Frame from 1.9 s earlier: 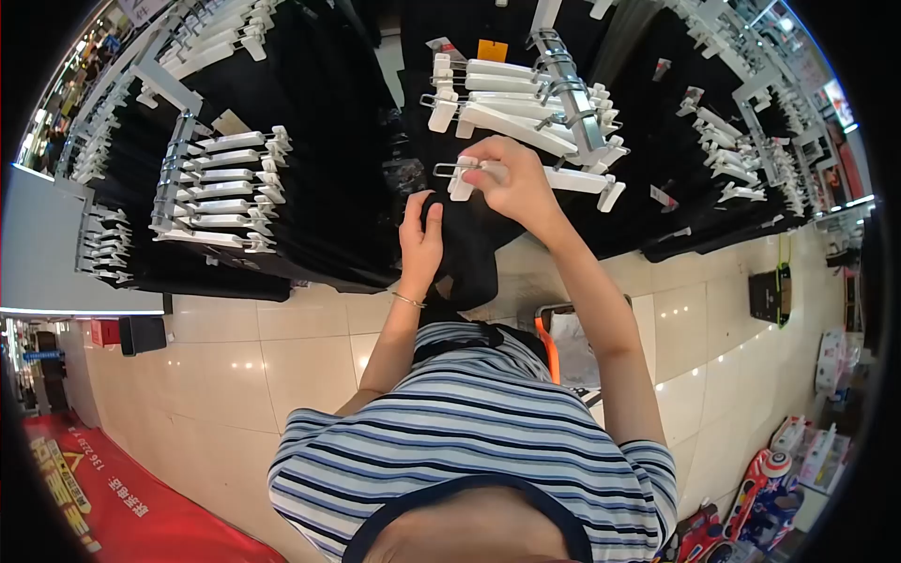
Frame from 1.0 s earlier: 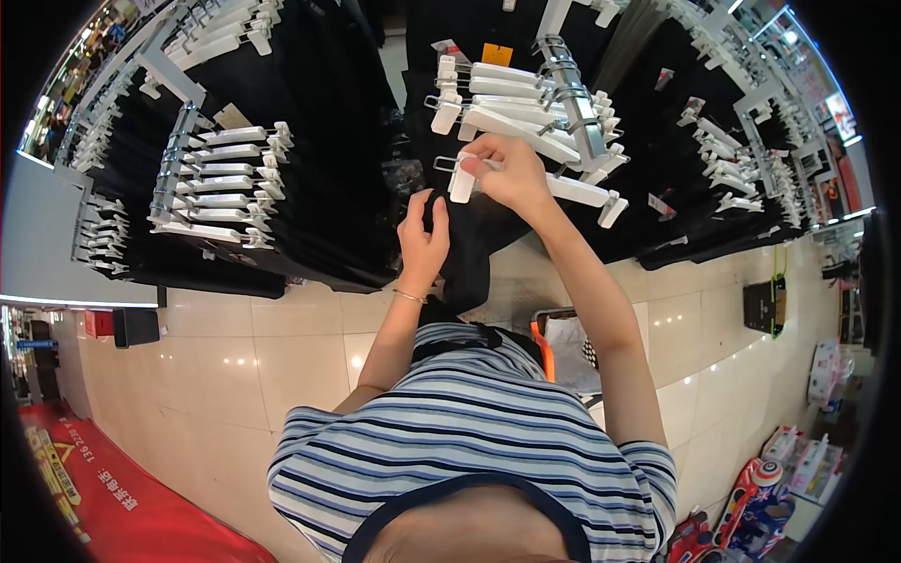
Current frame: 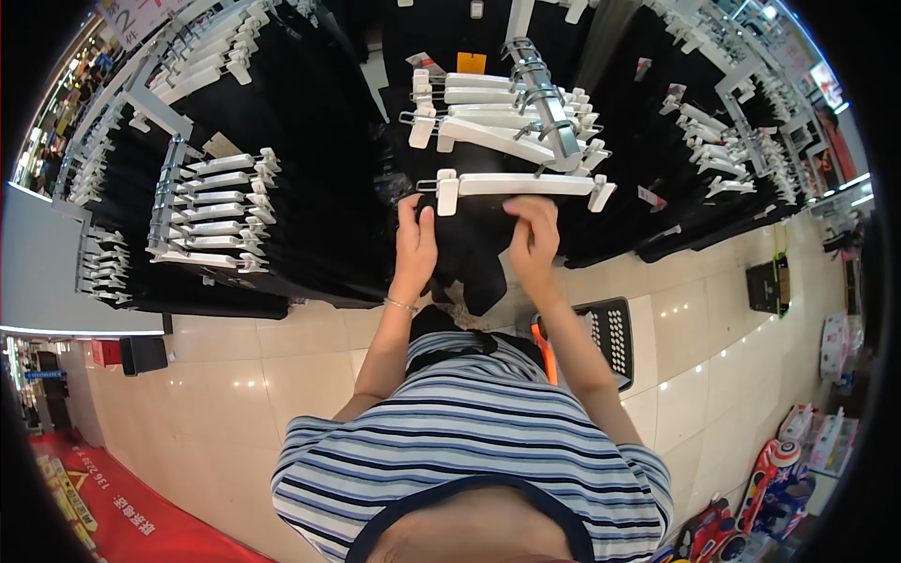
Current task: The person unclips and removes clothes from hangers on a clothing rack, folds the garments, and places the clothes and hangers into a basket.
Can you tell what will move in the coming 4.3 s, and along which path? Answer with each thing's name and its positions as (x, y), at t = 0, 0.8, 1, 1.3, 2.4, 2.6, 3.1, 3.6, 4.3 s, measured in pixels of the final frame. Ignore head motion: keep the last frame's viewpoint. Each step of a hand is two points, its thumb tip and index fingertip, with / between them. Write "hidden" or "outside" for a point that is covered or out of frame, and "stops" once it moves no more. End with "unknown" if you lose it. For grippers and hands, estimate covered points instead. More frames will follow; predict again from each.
black trousers: (473, 248) (480, 261) (500, 259) (509, 248) (517, 231) (519, 232) (522, 231) (532, 233) (577, 303)
left hand: (428, 207)/(424, 197) (412, 211)/(409, 201) (419, 202)/(416, 194) (426, 200)/(424, 191) (432, 166)/(431, 158) (441, 168)/(436, 161) (598, 271)/(612, 249) (592, 272)/(600, 254) (602, 290)/(603, 277)
right hand: (522, 215)/(512, 206) (539, 278)/(536, 261) (576, 279)/(577, 269) (583, 274)/(583, 262) (615, 228)/(621, 223) (610, 239)/(615, 231) (614, 259)/(622, 253) (610, 276)/(616, 275) (610, 299)/(624, 298)

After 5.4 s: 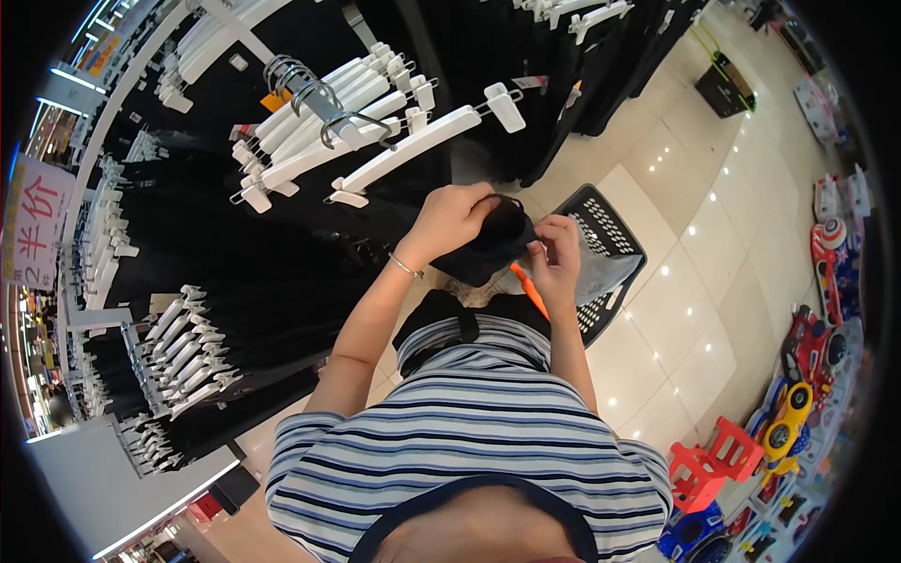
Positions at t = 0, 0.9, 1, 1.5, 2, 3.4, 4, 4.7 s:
black trousers: (490, 242) (501, 243) (501, 241) (495, 219) (491, 243) (495, 253) (495, 248) (437, 220)
left hand: (494, 204)/(488, 204) (503, 201)/(511, 199) (502, 200)/(510, 196) (487, 193)/(497, 188) (500, 206)/(507, 203) (503, 234)/(505, 197) (503, 222)/(499, 218) (511, 230)/(504, 228)
right hand: (530, 240)/(534, 232) (525, 247)/(532, 239) (516, 249)/(524, 239) (469, 282)/(480, 247) (502, 265)/(506, 253) (541, 252)/(539, 234) (517, 247)/(523, 234) (516, 244)/(530, 234)

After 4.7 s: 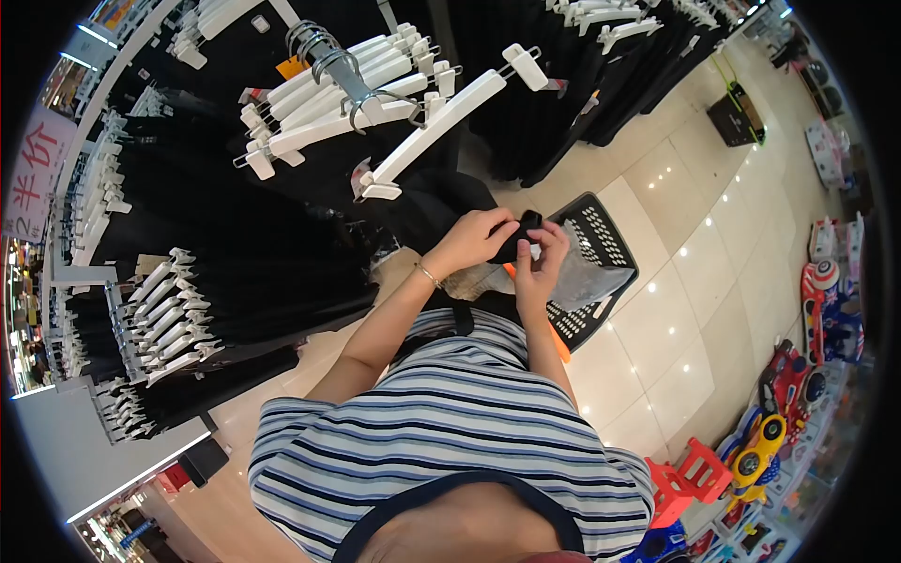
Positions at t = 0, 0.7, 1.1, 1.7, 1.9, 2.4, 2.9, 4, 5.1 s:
black trousers: (443, 208) (454, 220) (457, 218) (410, 209) (414, 213) (403, 238) (404, 224) (519, 232) (549, 228)
white clip hanger: (436, 128) (436, 128) (436, 128) (436, 128) (436, 128) (403, 139) (412, 126) (395, 125) (395, 125)
left hand: (517, 227)/(509, 224) (370, 205)/(345, 192) (394, 207)/(384, 192) (331, 205)/(327, 196) (337, 212)/(330, 204) (383, 234)/(373, 227) (386, 214)/(378, 212) (447, 219)/(435, 186) (458, 243)/(438, 187)
right hand: (520, 241)/(535, 234) (538, 228)/(550, 216) (546, 187)/(555, 172) (475, 197)/(486, 164) (475, 209)/(479, 178) (382, 256)/(391, 230) (393, 240)/(407, 229) (606, 182)/(587, 183) (719, 218)/(713, 196)

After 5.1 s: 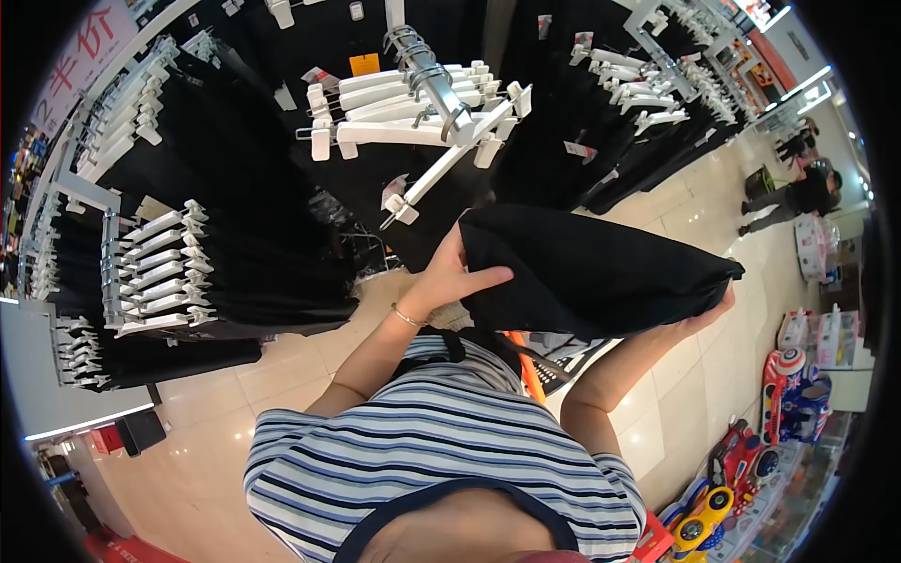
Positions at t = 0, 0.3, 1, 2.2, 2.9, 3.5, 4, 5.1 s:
black trousers: (584, 273) (565, 258) (512, 290) (533, 290) (526, 297) (519, 280) (510, 279) (495, 266)
left hand: (505, 270)/(497, 217) (482, 231)/(477, 216) (529, 265)/(536, 230) (534, 242)/(530, 234) (544, 272)/(543, 251) (517, 270)/(517, 246) (485, 266)/(484, 246) (410, 229)/(415, 216)
right hand: (713, 286)/(711, 270) (706, 256)/(701, 239) (564, 266)/(563, 276) (575, 296)/(584, 307) (552, 276)/(561, 275) (534, 292)/(549, 265) (570, 265)/(573, 256) (621, 239)/(617, 239)

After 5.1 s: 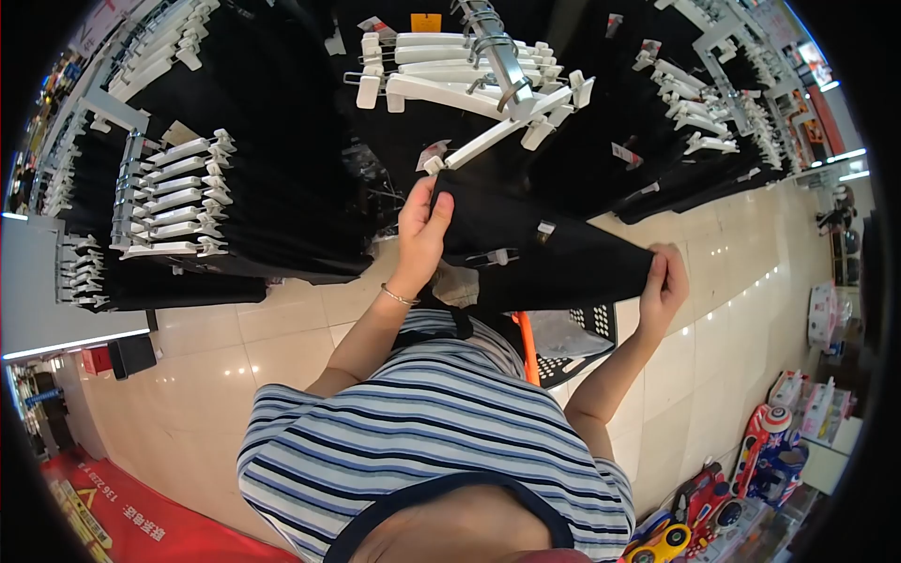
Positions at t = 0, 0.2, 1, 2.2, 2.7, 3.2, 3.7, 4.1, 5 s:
black trousers: (528, 251) (524, 242) (536, 261) (522, 247) (527, 252) (525, 261) (519, 261) (503, 270) (468, 245)
left hand: (448, 195)/(455, 182) (444, 181)/(455, 171) (527, 272)/(527, 250) (485, 221)/(488, 219) (491, 241)/(489, 233) (521, 284)/(520, 247) (516, 267)/(517, 243) (506, 250)/(509, 230) (447, 245)/(438, 209)
right hand: (657, 253)/(653, 252) (648, 249)/(642, 245) (539, 265)/(556, 240) (576, 229)/(581, 234) (561, 251)/(570, 249) (551, 258)/(561, 253) (536, 261)/(546, 250) (521, 262)/(523, 245) (513, 235)/(513, 234)

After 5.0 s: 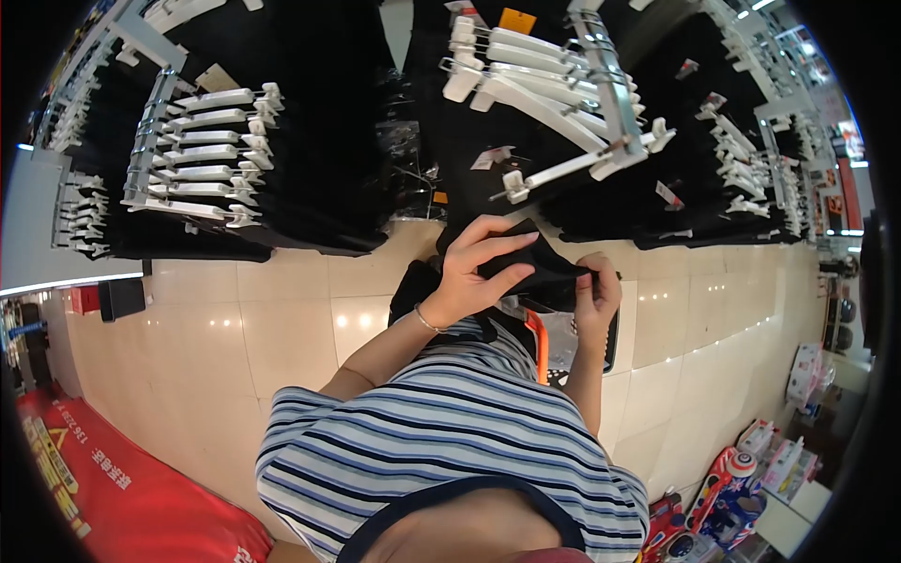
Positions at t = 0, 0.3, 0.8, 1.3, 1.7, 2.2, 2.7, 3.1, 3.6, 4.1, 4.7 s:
black trousers: (542, 274) (501, 231) (462, 198) (474, 204) (499, 216) (498, 225) (504, 222) (504, 215) (498, 221) (488, 219) (481, 212)
white clip hanger: (580, 163) (580, 163) (580, 163) (580, 163) (580, 163) (580, 151) (580, 160) (583, 158) (580, 165) (555, 160) (555, 158)
left hand: (529, 275)/(530, 238) (476, 249)/(477, 213) (441, 177)/(443, 156) (467, 196)/(464, 173) (482, 212)/(473, 198) (471, 215)/(460, 205) (478, 202)/(466, 192) (481, 184)/(463, 177) (482, 185)/(464, 184) (477, 182)/(464, 176) (478, 175)/(465, 169)
right hand: (579, 270)/(579, 269) (549, 239)/(550, 238) (515, 210)/(515, 202) (496, 213)/(501, 193) (530, 190)/(532, 172) (514, 180)/(510, 155) (506, 164)/(509, 148) (496, 153)/(499, 138) (496, 161)/(499, 143) (541, 213)/(532, 201) (512, 212)/(511, 192)

